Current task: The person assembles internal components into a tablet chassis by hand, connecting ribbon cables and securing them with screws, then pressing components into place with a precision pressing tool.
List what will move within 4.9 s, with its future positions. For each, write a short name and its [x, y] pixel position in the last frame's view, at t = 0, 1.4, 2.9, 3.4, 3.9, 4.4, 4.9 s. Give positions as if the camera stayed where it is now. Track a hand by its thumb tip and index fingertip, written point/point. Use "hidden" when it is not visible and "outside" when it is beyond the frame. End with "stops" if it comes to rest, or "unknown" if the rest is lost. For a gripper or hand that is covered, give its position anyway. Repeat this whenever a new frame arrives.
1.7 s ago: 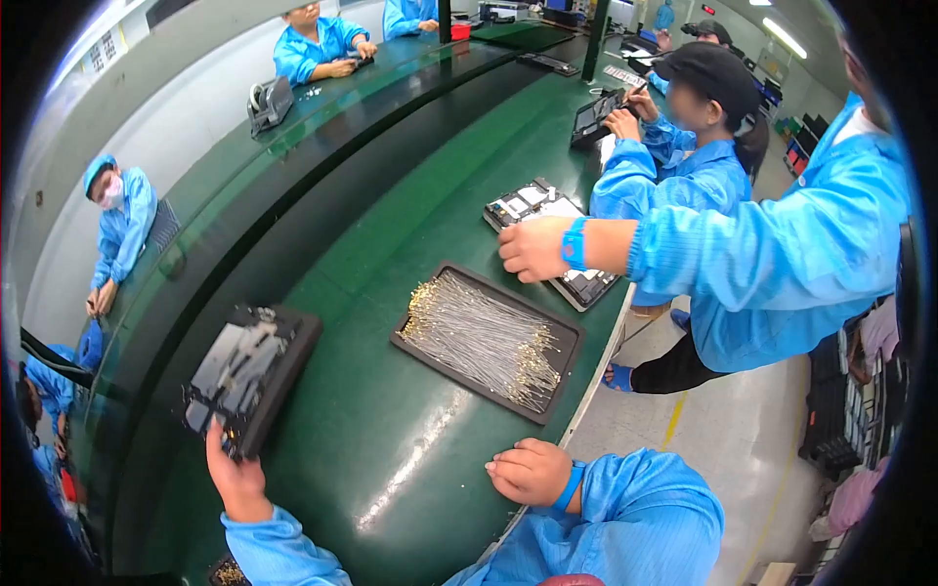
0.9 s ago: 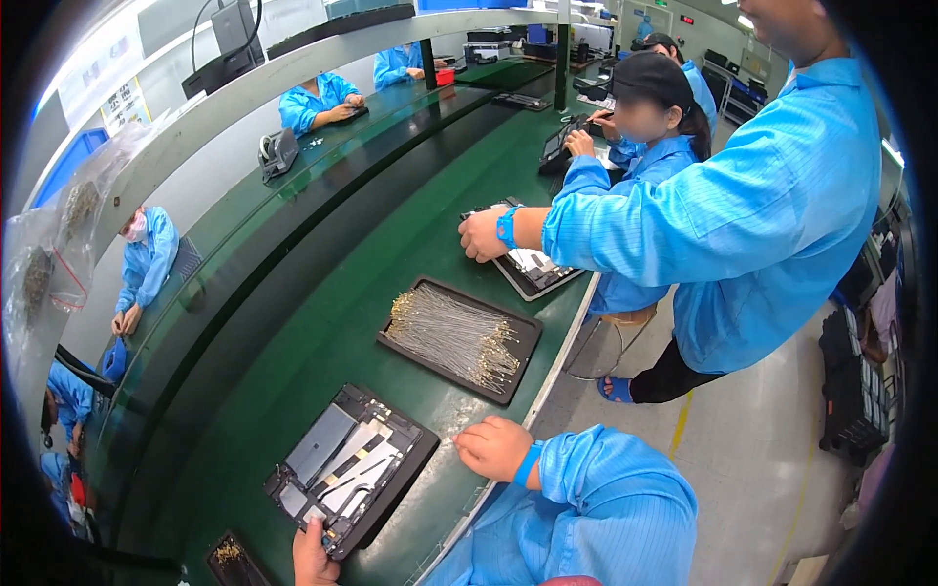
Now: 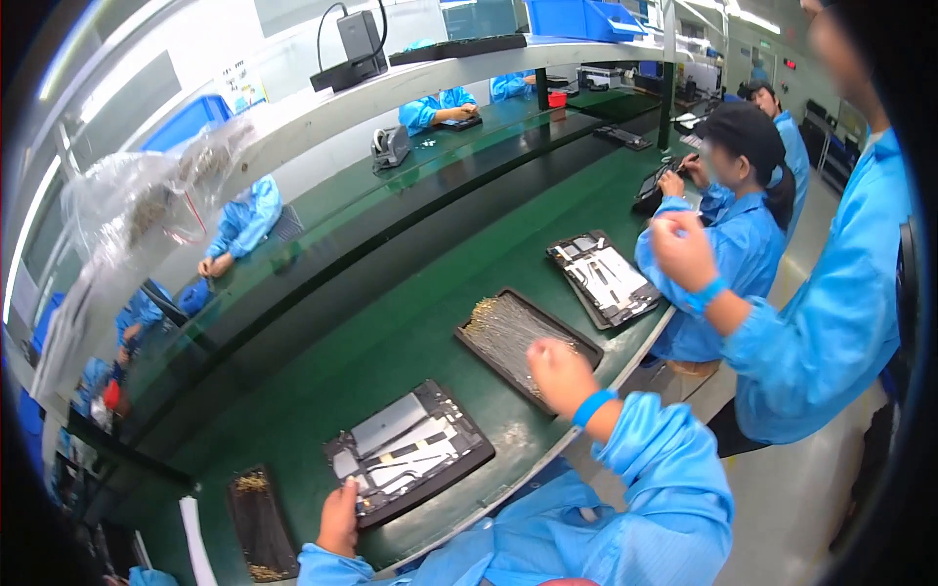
open tablet chassis on black foam tray: [409, 453] [326, 529] stops
open tablet chassis on black foam tray: [457, 48] [635, 61] [618, 250] [622, 236] [620, 236] [614, 241] [560, 271]
white pen-shaped pressing tool: hidden [686, 133] [677, 413] [674, 406] [671, 403] [658, 415] [614, 426]
left hand: [351, 481]/[364, 489] [292, 554]/[277, 553] [512, 272]/[465, 234] [530, 259]/[505, 203] [525, 257]/[500, 209] [512, 263]/[495, 220] [467, 295]/[451, 251]
right hand: [532, 352]/[535, 350] [717, 99]/[677, 98] [697, 363]/[678, 336] [690, 367]/[683, 327] [687, 359]/[678, 324] [666, 379]/[664, 341] [616, 389]/[618, 351]

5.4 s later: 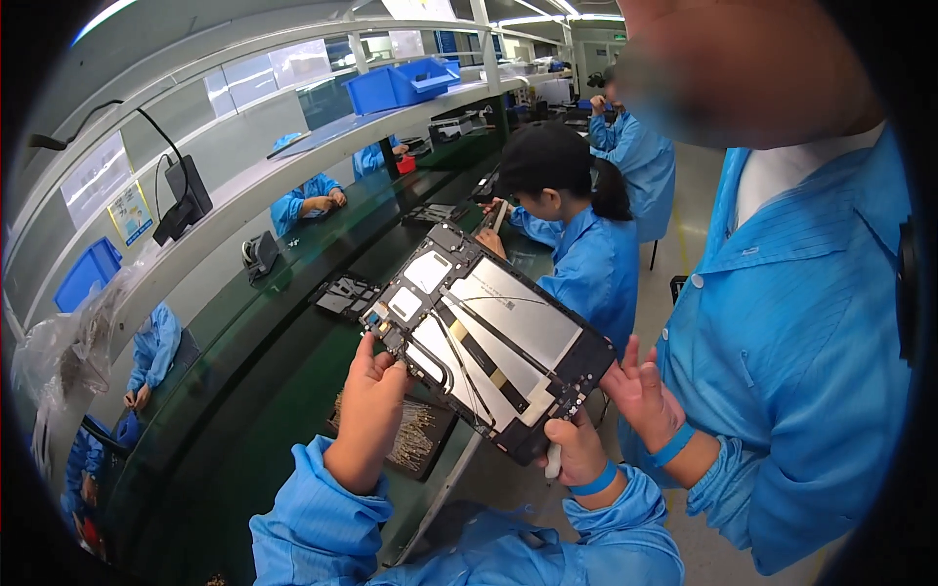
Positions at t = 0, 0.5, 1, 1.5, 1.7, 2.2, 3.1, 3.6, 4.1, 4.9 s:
open tablet chassis on black foam tray: [487, 340] [510, 349] [556, 296] [553, 259] [553, 259] [553, 259] [553, 259] [553, 259] [553, 259] hidden
white pen-shaped pressing tool: [554, 459] [560, 459] [590, 398] [489, 451] [484, 466] [485, 490] [479, 515] hidden hidden hidden
left hand: [404, 364]/[382, 326] [443, 348]/[417, 316] [417, 446]/[407, 424] [308, 505]/[308, 496] [304, 509]/[308, 503] [313, 511]/[318, 506] [298, 533]/[311, 538] [282, 578]/[289, 572] outside/[292, 585] [307, 585]/[297, 583]
right hand: [549, 423]/[541, 397] [568, 420]/[554, 401] [621, 352]/[590, 352] [484, 405]/[477, 407] [472, 426]/[467, 427] [468, 455]/[462, 456] [453, 485]/[453, 487] [448, 487]/[455, 490] [386, 504]/[383, 497] [396, 507]/[390, 497]

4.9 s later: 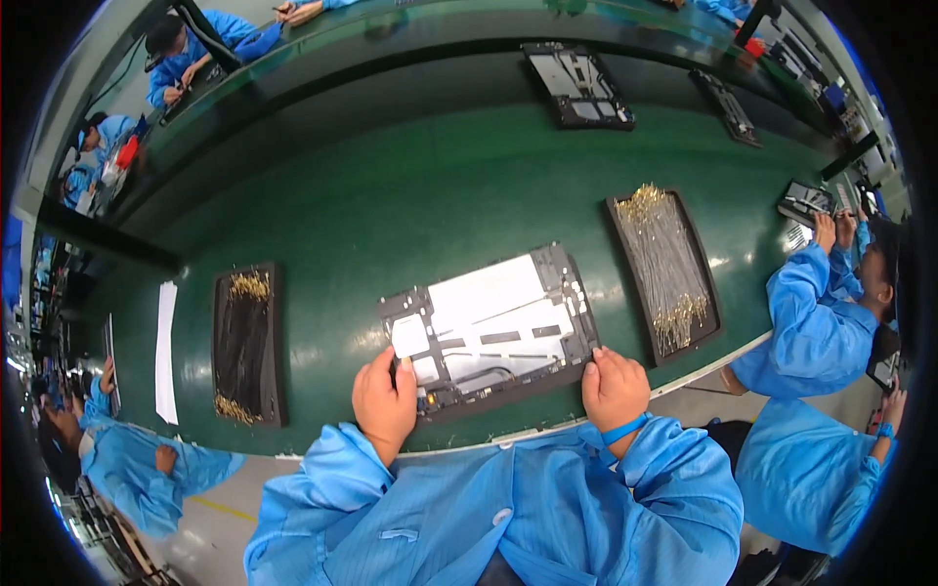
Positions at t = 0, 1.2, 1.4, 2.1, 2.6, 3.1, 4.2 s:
white pen-shaped pressing tool: hidden [513, 432] [492, 418] [492, 421] [500, 435] [500, 435] [459, 374]
thin black cable with gold ends: hidden hidden [235, 346] [425, 364] [454, 401] [369, 419] [358, 404]
left hand: [405, 368]/[393, 353] [246, 335]/[240, 332] [237, 332]/[232, 330] [369, 385]/[367, 373] [432, 419]/[433, 400] [454, 415]/[455, 398] [441, 388]/[442, 377]
right hand: [592, 368]/[597, 354] [494, 431]/[496, 412] [464, 424]/[466, 407] [456, 388]/[455, 377] [473, 392]/[466, 406] [473, 391]/[467, 404] [460, 366]/[462, 357]

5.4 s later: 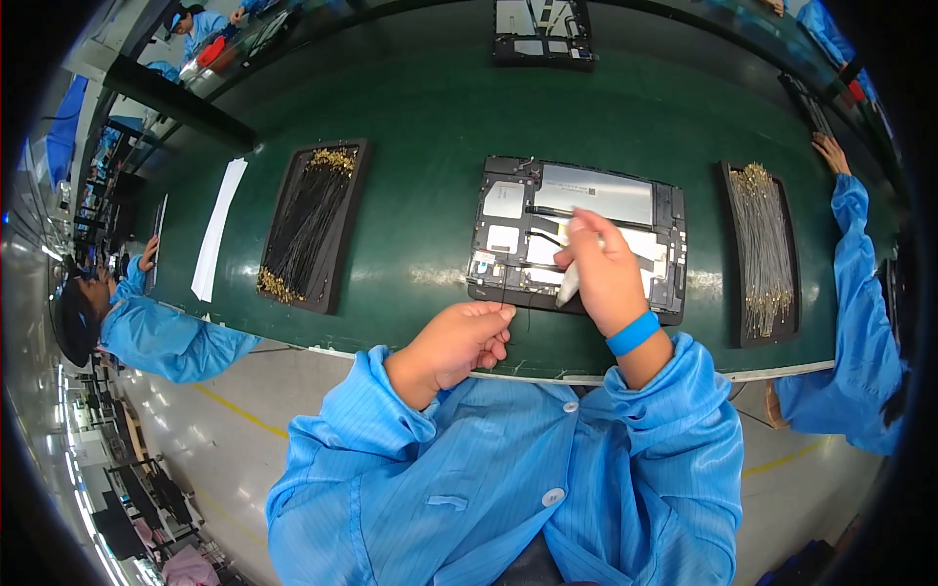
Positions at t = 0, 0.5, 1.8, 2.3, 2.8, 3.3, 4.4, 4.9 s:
white pen-shaped pressing tool: [572, 278] hidden hidden hidden hidden [635, 385] [638, 296] [696, 353]
thin black cable with gold ends: [504, 290] [510, 289] [566, 206] [566, 206] [566, 206] [566, 206] [566, 206] [567, 214]
thin grey cable with gold ends: hidden hidden [585, 376] [564, 385] [577, 391] [612, 317] [512, 296] hidden
left hand: [510, 311]/[513, 325] [478, 296]/[491, 313] [560, 384]/[590, 357] [539, 383]/[549, 372] [562, 395]/[582, 379] [596, 325]/[606, 314] [595, 308]/[602, 298] [494, 221]/[484, 219]
right hand: [573, 227]/[566, 218] [515, 236]/[514, 238] [603, 389]/[599, 380] [597, 405]/[579, 400] [586, 402]/[573, 408] [633, 327]/[623, 316] [641, 291]/[648, 270] [702, 292]/[699, 288]

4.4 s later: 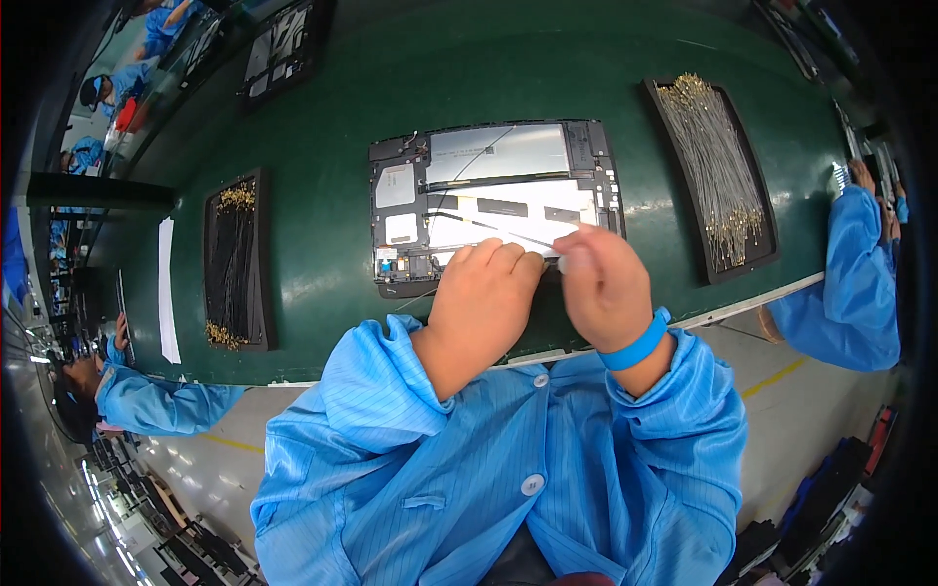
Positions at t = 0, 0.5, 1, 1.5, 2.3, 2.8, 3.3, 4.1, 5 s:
open tablet chassis on black foam tray: [495, 207] [500, 208] [396, 85] [256, 76] stops
open tablet chassis on black foam tray: [281, 51] [281, 51] [281, 51] [257, 92] [421, 200] [475, 230] stops
white pen-shaped pressing tool: [566, 264] [660, 304] [556, 193] [550, 108] [476, 366] [483, 366] [465, 338] hidden [485, 280]
thin black cable with gold ends: [459, 176] [480, 183] hidden hidden hidden hidden hidden hidden hidden
thin black cable with gold ends: hidden hidden hidden hidden hidden hidden [211, 260] [429, 332] [340, 330]
left hand: [526, 284]/[532, 270] [394, 218]/[388, 217] [279, 105]/[300, 112] [218, 109]/[239, 114] [321, 242]/[349, 231] [236, 250]/[233, 252] [202, 257]/[206, 259] [397, 341]/[390, 321] [433, 313]/[434, 296]
right hand: [569, 257]/[571, 231] [651, 236]/[650, 229] [551, 105]/[537, 138] [526, 53]/[541, 76] [450, 375]/[445, 343] [459, 372]/[456, 344] [434, 340]/[440, 317] [457, 329]/[455, 333] [507, 235]/[496, 218]

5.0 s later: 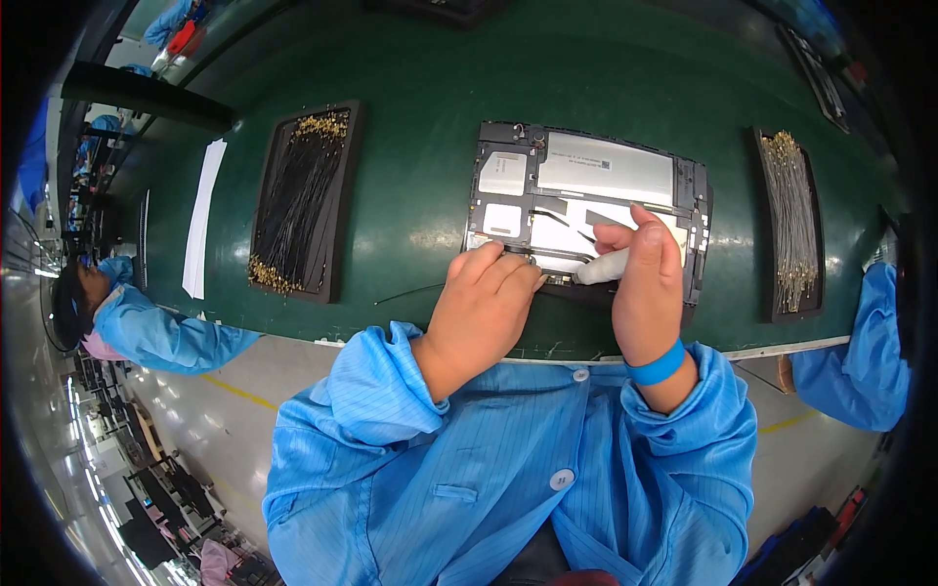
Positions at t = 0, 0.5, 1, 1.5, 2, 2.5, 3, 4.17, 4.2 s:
white pen-shaped pressing tool: [604, 268] [582, 274] [561, 298] [590, 254] [586, 253] hidden hidden [835, 366] [826, 362]
thin black cable with gold ends: [422, 290] [419, 292] [415, 295] [470, 284] [499, 303] [518, 290] [551, 217] stops
right hand: [643, 230]/[620, 212] [609, 263]/[603, 238] [527, 284]/[530, 275] [625, 195]/[600, 194] [619, 198]/[593, 193] [487, 241]/[481, 228] [735, 208]/[724, 202] [840, 335]/[837, 322] [827, 338]/[822, 320]

